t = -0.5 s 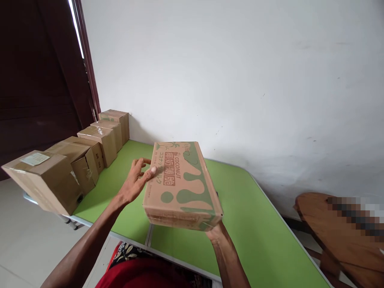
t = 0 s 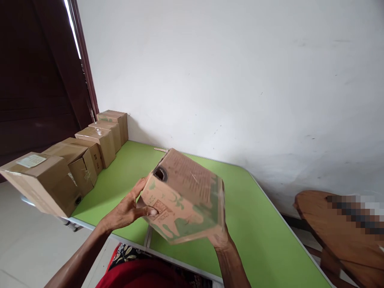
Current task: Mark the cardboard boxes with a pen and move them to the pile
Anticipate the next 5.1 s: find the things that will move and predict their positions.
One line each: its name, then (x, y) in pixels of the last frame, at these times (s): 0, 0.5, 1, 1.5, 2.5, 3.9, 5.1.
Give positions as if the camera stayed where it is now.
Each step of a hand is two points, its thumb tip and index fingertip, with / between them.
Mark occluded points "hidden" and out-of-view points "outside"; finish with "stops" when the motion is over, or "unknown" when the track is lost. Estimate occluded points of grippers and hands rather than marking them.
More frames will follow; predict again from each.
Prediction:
green-printed cardboard box: (183, 198) (160, 225) (167, 240) (166, 230) (162, 231) (170, 230) (163, 229)
left hand: (158, 209)/(158, 178) (135, 189)/(148, 173) (166, 241)/(165, 196) (162, 231)/(167, 209) (152, 208)/(147, 183) (152, 219)/(150, 185) (148, 211)/(146, 184)
right hand: (206, 202)/(196, 199) (185, 248)/(185, 219) (176, 232)/(187, 205) (171, 237)/(181, 214) (185, 197)/(187, 199) unknown

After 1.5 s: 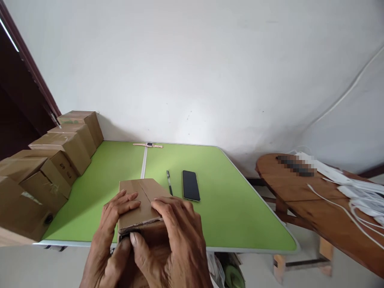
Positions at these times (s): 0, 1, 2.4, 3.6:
green-printed cardboard box: (144, 224) (142, 221) (137, 222) (141, 222)
black and clear pen: (169, 182) (169, 181) hidden (162, 178)
left hand: (132, 228)/(139, 204) (121, 207)/(119, 183) (122, 218)/(120, 184) (116, 211)/(117, 184)
right hand: (142, 231)/(149, 205) (168, 186)/(169, 187) unknown

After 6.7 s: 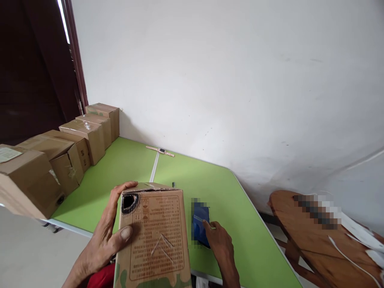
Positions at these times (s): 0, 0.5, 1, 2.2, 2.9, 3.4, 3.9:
green-printed cardboard box: (153, 238) (156, 232) (213, 213) (237, 157) (229, 158) stops
narrow cardboard box with white label: (27, 184) (27, 184) (27, 184) (27, 184) (27, 184) (27, 184) (22, 199)
left hand: (128, 222)/(133, 186) (147, 202)/(152, 182) (210, 190)/(204, 177) (228, 168)/(216, 153) (200, 182)/(192, 170) outside unknown

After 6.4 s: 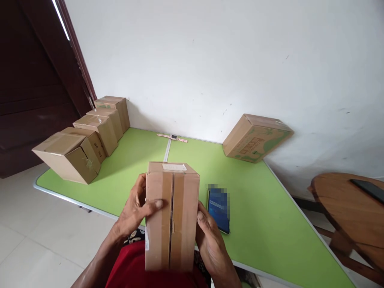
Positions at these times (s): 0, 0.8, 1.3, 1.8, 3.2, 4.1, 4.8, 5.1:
narrow cardboard box with white label: (172, 218) (159, 173) (170, 175) (149, 183) (160, 227) (168, 235) (163, 229) (161, 224)
black and clear pen: (189, 183) (189, 183) (189, 183) (189, 183) (189, 178) (210, 205) (223, 163) (189, 175)
left hand: (162, 200)/(159, 177) (154, 190)/(171, 184) (147, 168)/(128, 146) (142, 162)/(150, 153) (160, 183)/(160, 180) (175, 204)/(174, 179) (168, 199)/(166, 178) (165, 196)/(163, 177)
right hand: (197, 211)/(187, 196) (197, 172)/(183, 170) (188, 174)/(183, 178) (160, 189)/(156, 189) (185, 180)/(189, 181) (190, 196)/(187, 196) (211, 159)/(201, 163) (184, 176)/(188, 176)

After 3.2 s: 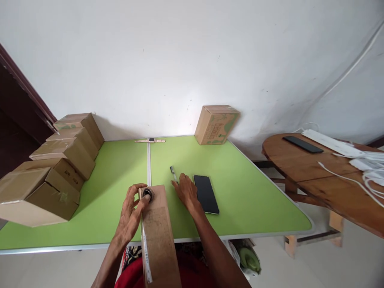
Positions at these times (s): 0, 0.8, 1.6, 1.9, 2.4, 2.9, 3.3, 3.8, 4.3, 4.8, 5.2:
narrow cardboard box with white label: (158, 238) (168, 243) (162, 239) (159, 234) (158, 236) (157, 237) (158, 238) (157, 259) (155, 265) (153, 245) (157, 240)
black and clear pen: (175, 178) (194, 200) (197, 156) (175, 174) (176, 181) stops
smartphone with blue lock screen: (206, 194) (206, 194) (206, 194) (206, 194) (206, 194) (202, 194) (201, 195) (162, 208) (159, 215) (172, 214) (202, 196)
left hand: (148, 193)/(148, 190) (167, 209)/(160, 184) (160, 207)/(153, 185) (156, 204)/(150, 186) (154, 202)/(148, 185) (151, 202)/(147, 187) (154, 203)/(150, 186) (151, 214)/(146, 181) (155, 215)/(146, 181) (153, 211)/(147, 184) (152, 207)/(146, 185)
right hand: (172, 180)/(176, 180) (178, 196)/(175, 197) (187, 155)/(181, 161) (171, 176)/(174, 175) (184, 181)/(191, 179) (195, 201)/(203, 198) (200, 201)/(196, 196) (179, 196)/(152, 200) (175, 203)/(149, 210) (191, 203)/(160, 214) (218, 192)/(195, 194)

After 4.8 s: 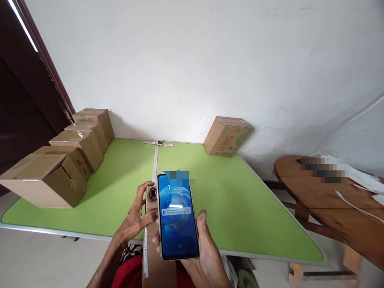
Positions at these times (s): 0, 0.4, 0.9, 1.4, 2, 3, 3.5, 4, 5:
narrow cardboard box with white label: (155, 244) (159, 240) (159, 235) (157, 231) (154, 230) (253, 187) (241, 154) (265, 148) (273, 159)
smartphone with blue lock screen: (178, 216) (210, 204) (208, 203) (206, 206) stops
left hand: (158, 210)/(154, 183) (158, 206)/(152, 185) (157, 203)/(152, 184) (152, 201)/(149, 182) (145, 196)/(144, 181) (233, 168)/(237, 179) (234, 153)/(231, 155) (239, 157)/(236, 156) (252, 163)/(256, 149)
right hand: (199, 208)/(166, 214) (227, 202)/(201, 201) (212, 199)/(206, 201) (211, 206)/(215, 216) (209, 209)/(211, 215) (269, 188)/(250, 184) (231, 169)/(232, 170) (227, 161)/(229, 162) (249, 167)/(262, 166)

